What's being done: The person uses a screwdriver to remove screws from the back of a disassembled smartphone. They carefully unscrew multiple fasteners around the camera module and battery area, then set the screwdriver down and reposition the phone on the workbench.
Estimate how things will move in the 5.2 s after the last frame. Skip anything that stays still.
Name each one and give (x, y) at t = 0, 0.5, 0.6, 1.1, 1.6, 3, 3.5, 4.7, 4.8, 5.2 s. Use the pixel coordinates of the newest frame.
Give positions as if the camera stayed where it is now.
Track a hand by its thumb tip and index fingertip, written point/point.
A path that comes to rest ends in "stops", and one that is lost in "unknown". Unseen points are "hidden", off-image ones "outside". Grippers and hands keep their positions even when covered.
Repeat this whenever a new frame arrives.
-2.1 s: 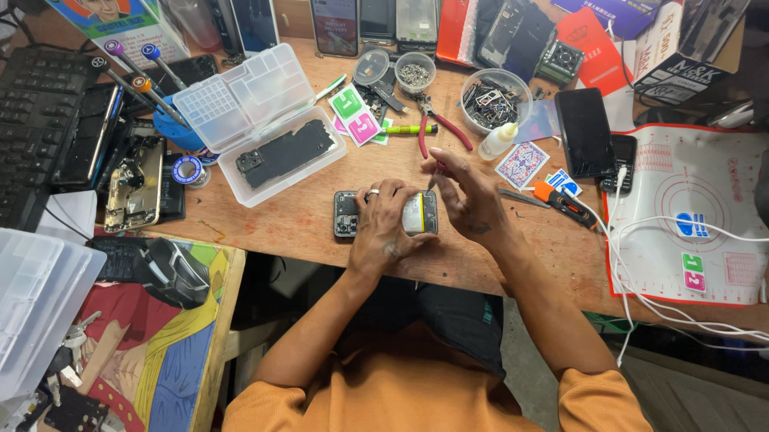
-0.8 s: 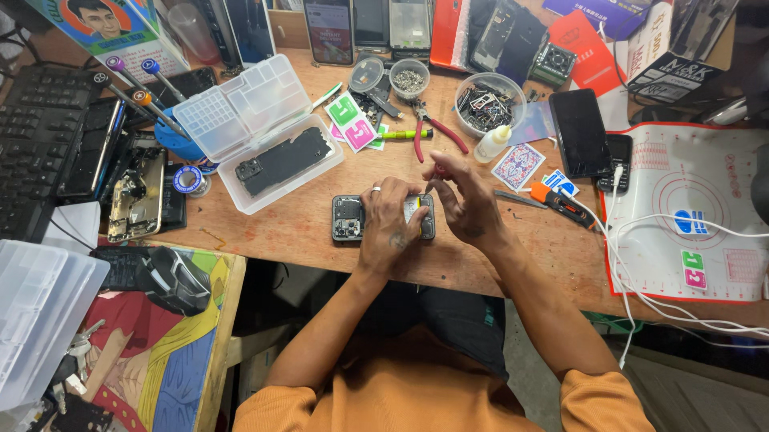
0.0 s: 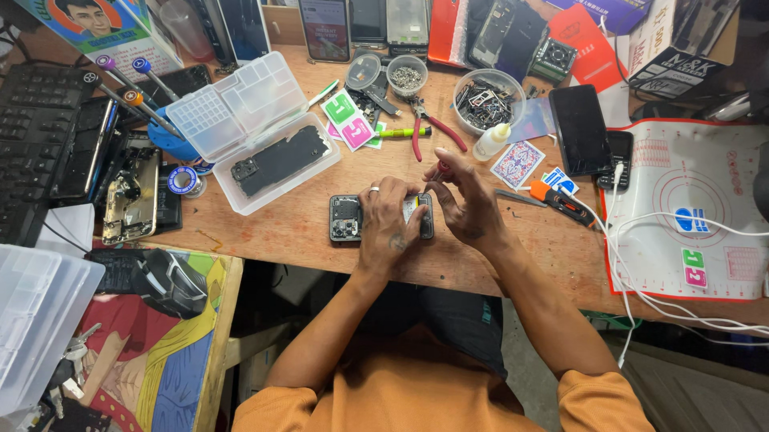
left hand: (429, 209)/(416, 190) (423, 196)/(417, 197) (422, 195)/(416, 199) (419, 201)/(417, 196) (419, 195)/(417, 194) (310, 143)/(308, 148) (305, 146)/(304, 148) (440, 227)/(424, 187) stops
right hand: (429, 187)/(439, 151) (438, 184)/(452, 146) (437, 184)/(449, 147) (434, 185)/(445, 149) (435, 186)/(444, 150) (435, 185)/(443, 152) (433, 187)/(442, 152) (427, 193)/(435, 165) (434, 185)/(438, 160) (438, 185)/(444, 154)

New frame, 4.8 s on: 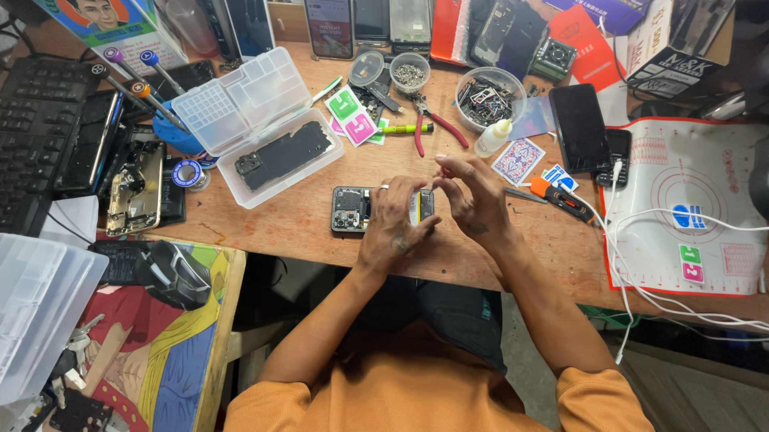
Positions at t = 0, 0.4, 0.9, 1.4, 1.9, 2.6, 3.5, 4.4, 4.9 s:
red-handled precision screwdriver: (439, 172) (446, 168) (449, 168) (455, 166) (457, 167) (454, 169) (452, 170) (447, 171) (445, 174)
left hand: (442, 222)/(426, 181) (444, 220)/(424, 182) (442, 221)/(425, 182) (431, 200)/(427, 192) (429, 192)/(424, 184) (409, 178)/(405, 181) (394, 184)/(383, 167) (443, 237)/(419, 183) (441, 229)/(414, 179)
right hand: (436, 179)/(440, 154) (440, 179)/(446, 147) (439, 178)/(447, 148) (451, 172)/(462, 140) (452, 174)/(465, 140) (447, 176)/(458, 144) (444, 178)/(454, 145) (441, 179)/(452, 148) (437, 182)/(447, 152)

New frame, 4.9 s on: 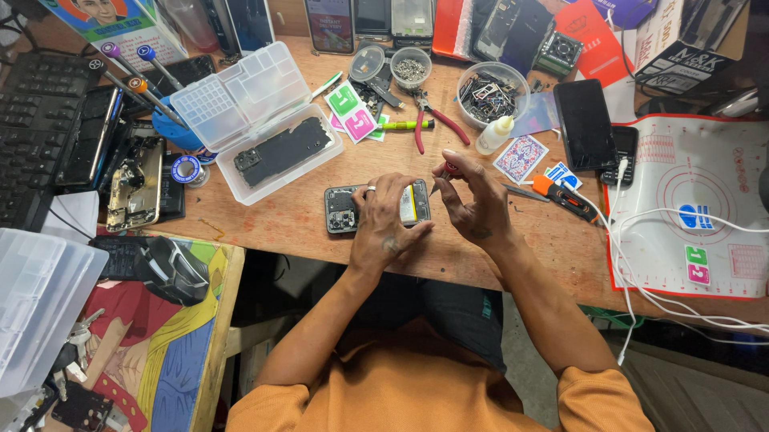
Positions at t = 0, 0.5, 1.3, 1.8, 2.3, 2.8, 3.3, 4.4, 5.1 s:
left hand: (441, 230)/(414, 179) (438, 230)/(416, 179) (438, 227)/(415, 181) (436, 223)/(420, 185) (434, 222)/(419, 187) (423, 198)/(420, 192) stops

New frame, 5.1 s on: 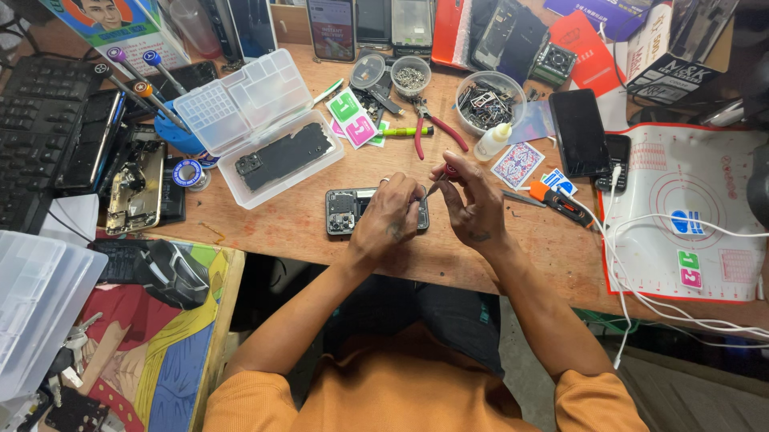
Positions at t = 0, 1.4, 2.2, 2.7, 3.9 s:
red-handled precision screwdriver: (445, 176) (438, 180) (432, 189) stops
left hand: (417, 205)/(419, 192) (425, 230)/(417, 190) stops
right hand: (437, 184)/(446, 152) (433, 189)/(443, 160) (421, 199)/(431, 175) (425, 196)/(432, 170) (430, 196)/(438, 172)

